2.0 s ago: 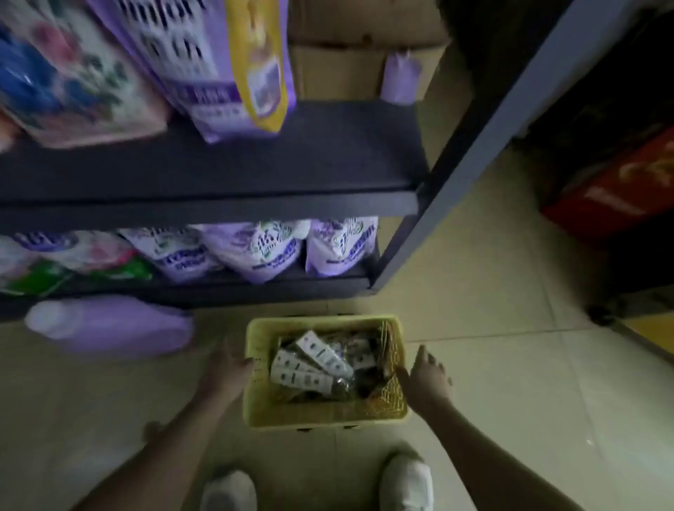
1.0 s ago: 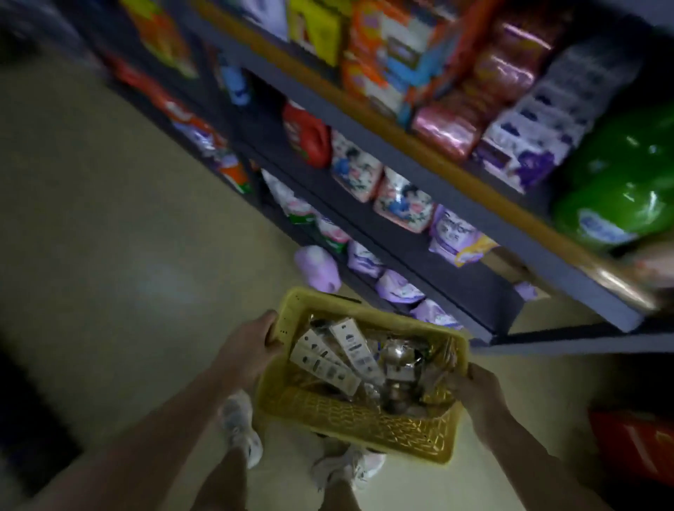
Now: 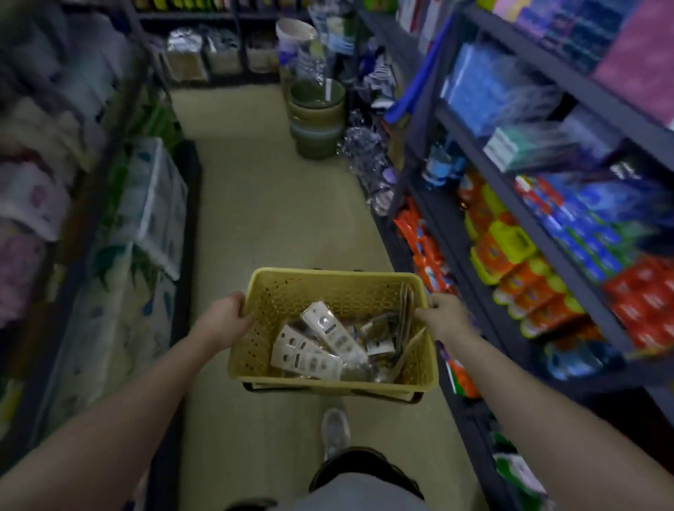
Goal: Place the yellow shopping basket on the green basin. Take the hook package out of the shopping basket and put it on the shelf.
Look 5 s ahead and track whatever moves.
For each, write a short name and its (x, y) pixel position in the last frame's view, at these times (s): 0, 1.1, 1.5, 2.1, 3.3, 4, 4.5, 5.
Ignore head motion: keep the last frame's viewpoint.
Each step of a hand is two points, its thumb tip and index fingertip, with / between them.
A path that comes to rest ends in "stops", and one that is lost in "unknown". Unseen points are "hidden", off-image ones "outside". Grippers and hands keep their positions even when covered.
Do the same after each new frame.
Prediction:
yellow shopping basket: (334, 331) (278, 67) (268, 41) (300, 53) (317, 83) stops
bunch of white-carded packages: (317, 342) (317, 342) (317, 342) (317, 342) (315, 74) (320, 59) (319, 61) (322, 30)
bunch of yellow-carded spoon packages: hidden hidden hidden hidden hidden (318, 104) (317, 105) (325, 72)
left hand: (254, 313)/(251, 311) (241, 48)/(242, 49) (238, 21)/(238, 26) (290, 28)/(289, 25) (315, 66)/(319, 70) (315, 66)/(318, 67) (314, 67)/(318, 69) (315, 35)/(320, 41)
right hand: (416, 314)/(435, 317) (314, 60)/(317, 55) (299, 37)/(299, 32) (317, 61)/(318, 62) (314, 92)/(316, 95) (313, 105)/(324, 107) (313, 107)/(322, 107) (326, 71)/(325, 76)

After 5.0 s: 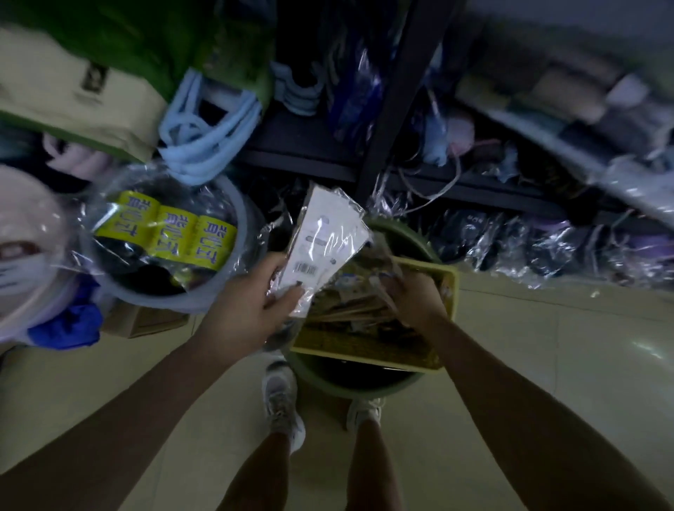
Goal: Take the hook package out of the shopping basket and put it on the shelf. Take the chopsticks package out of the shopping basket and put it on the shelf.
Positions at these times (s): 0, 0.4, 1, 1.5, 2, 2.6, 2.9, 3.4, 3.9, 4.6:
bunch of white-carded packages: (319, 251) (474, 104) hidden hidden hidden hidden hidden hidden hidden hidden
bunch of yellow-carded spoon packages: (377, 276) outside hidden hidden hidden hidden hidden hidden hidden hidden
green-tagged chopsticks package: hidden hidden hidden hidden hidden hidden hidden hidden (354, 274) (412, 245)
spoon packages with blue tag: hidden hidden hidden hidden hidden hidden hidden hidden (375, 273) (415, 238)
right hand: (383, 274)/(382, 278) outside unknown

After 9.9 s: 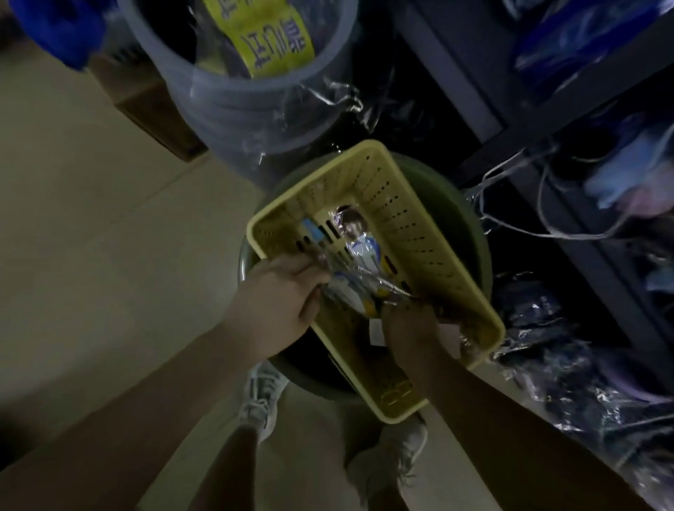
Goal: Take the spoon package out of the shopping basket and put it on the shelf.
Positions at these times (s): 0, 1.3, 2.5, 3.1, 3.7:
long yellow-carded spoon packages: (345, 282) (322, 277) hidden hidden hidden
bunch of blue-tagged spoon packages: (405, 295) (375, 280) hidden hidden hidden
left hand: (317, 293)/(322, 287) (316, 236)/(322, 233) unknown
right hand: (390, 326)/(390, 305) (363, 296)/(373, 260) unknown

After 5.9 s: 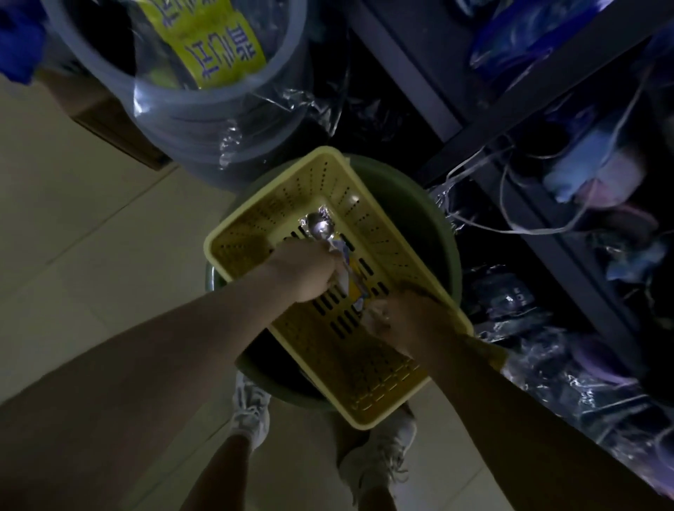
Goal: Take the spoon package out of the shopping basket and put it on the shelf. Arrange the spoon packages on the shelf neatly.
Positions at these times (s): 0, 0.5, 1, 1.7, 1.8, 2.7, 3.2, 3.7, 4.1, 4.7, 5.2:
single yellow-carded spoon package: (337, 258) (322, 260) (317, 278) hidden hidden hidden hidden hidden hidden hidden hidden
white-carded spoon package: (377, 314) (364, 301) (591, 383) hidden hidden hidden hidden hidden hidden hidden hidden
left hand: (326, 272)/(335, 260) (325, 275)/(331, 240) (299, 266)/(312, 253) unknown
right hand: (370, 309)/(385, 309) (342, 331)/(375, 279) (420, 314)/(419, 291) unknown

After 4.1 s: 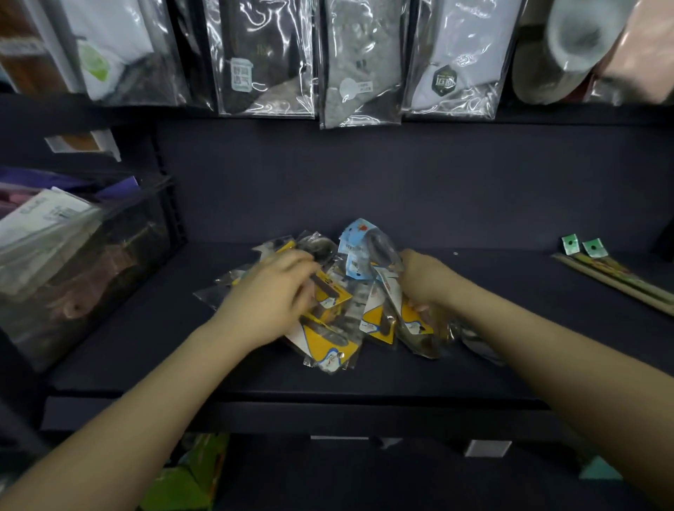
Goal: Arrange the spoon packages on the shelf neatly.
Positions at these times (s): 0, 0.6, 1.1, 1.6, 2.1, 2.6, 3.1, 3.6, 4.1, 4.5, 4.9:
spoon packages with blue tag: (335, 301) (326, 292) (315, 309) (309, 299) (329, 294) (354, 307) (424, 294) (531, 271) (467, 275) (479, 276) (479, 276)
long yellow-carded spoon packages: (305, 332) (260, 416) (260, 416) (260, 416) (260, 416) (260, 416) hidden hidden hidden (288, 413) (234, 418)
bunch of blue-tagged spoon packages: (395, 290) (426, 288) (407, 282) (410, 294) (439, 294) (447, 260) (467, 264) (529, 261) (469, 271) (489, 275) (489, 275)
single yellow-carded spoon package: (266, 270) (242, 284) (242, 284) (242, 284) (242, 284) (242, 284) (242, 284) (242, 284) (242, 284) (258, 285) (257, 296)
left hand: (314, 285)/(317, 266) (308, 297)/(307, 301) (352, 296)/(328, 284) (328, 278)/(310, 286) (348, 263)/(351, 269) (365, 283)/(377, 275) (444, 267)/(443, 271) (477, 318)/(480, 290) (418, 309)/(416, 289) (195, 365)/(263, 331) (253, 422)/(277, 374)
right hand: (405, 277)/(398, 274) (436, 256)/(436, 260) (412, 272)/(428, 283) (397, 295)/(412, 302) (418, 306)/(444, 294) (439, 261)/(435, 270) (427, 251)/(430, 262) (502, 242)/(505, 262) (431, 256)/(444, 235) (257, 307)/(237, 290) (272, 309)/(262, 286)

